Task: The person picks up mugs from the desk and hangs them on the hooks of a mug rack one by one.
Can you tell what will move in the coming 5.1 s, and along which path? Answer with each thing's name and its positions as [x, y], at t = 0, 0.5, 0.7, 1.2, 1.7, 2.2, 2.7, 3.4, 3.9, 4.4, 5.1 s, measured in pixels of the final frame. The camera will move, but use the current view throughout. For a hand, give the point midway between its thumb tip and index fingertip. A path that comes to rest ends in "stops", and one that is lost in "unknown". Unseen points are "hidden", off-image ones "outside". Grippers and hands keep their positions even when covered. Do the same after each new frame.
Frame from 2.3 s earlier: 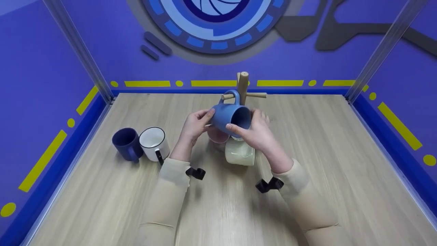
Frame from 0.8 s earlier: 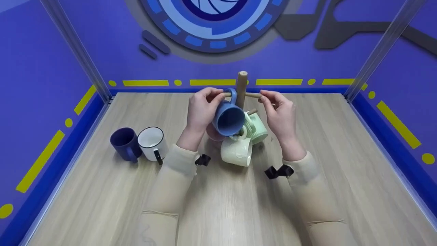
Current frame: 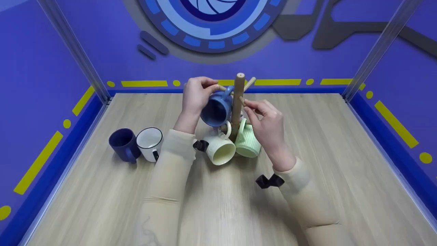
white mug with black handle: [150, 143] [150, 143] [150, 143] [150, 143] [150, 143] [150, 143] [150, 143] [158, 145] [165, 152] [166, 153] [172, 150]
left hand: [221, 87] [223, 84] [223, 83] [218, 84] [184, 112] [158, 152] [162, 161] [154, 161] [159, 152] [162, 149] [164, 130]
right hand: [247, 107] [238, 108] [238, 108] [238, 108] [230, 110] [208, 123] [187, 134] [176, 145] [175, 144] [171, 150] [181, 145]

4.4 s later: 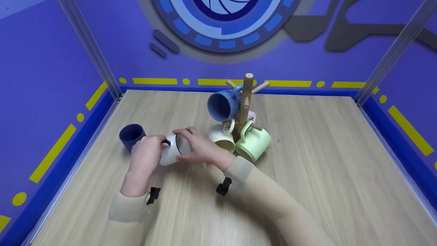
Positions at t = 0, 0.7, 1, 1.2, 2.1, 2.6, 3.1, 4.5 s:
white mug with black handle: [174, 149] [180, 146] [191, 140] [206, 139] [247, 124] [249, 124] [247, 123] [251, 123]
left hand: [170, 146] [173, 127] [179, 126] [194, 134] [234, 125] [238, 127] [236, 128] [248, 108]
right hand: [178, 147] [188, 143] [205, 138] [219, 136] [261, 117] [262, 115] [260, 116] [269, 85]

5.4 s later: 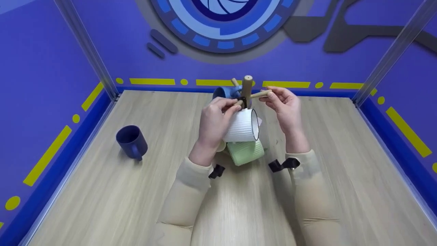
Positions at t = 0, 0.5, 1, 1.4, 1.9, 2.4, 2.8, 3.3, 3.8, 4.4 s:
light blue mug: [225, 94] [247, 97] [252, 99] [254, 96] [255, 102] stops
white mug with black handle: [243, 125] [231, 121] [223, 116] [218, 112] stops
wooden mug rack: [246, 96] [244, 100] [240, 108] stops
left hand: [242, 106] [229, 97] [222, 91] [221, 88] [221, 86] [206, 100] [157, 125] [139, 151] [142, 155] [131, 150]
right hand: [269, 93] [266, 103] [253, 108] [243, 111] [238, 111] [238, 111] [238, 111] [228, 114] [188, 144] [176, 150]

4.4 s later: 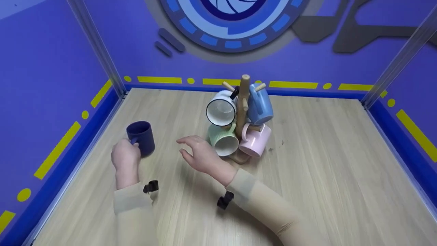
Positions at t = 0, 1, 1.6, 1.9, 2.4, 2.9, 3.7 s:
navy blue mug: [141, 138] [177, 151] [197, 147] [218, 139] [250, 128] [252, 125] hidden
left hand: [138, 147] [169, 150] [185, 141] [205, 143] [237, 131] [240, 131] unknown
right hand: [182, 148] [184, 148] [206, 145] [229, 138] [263, 125] [266, 120] unknown

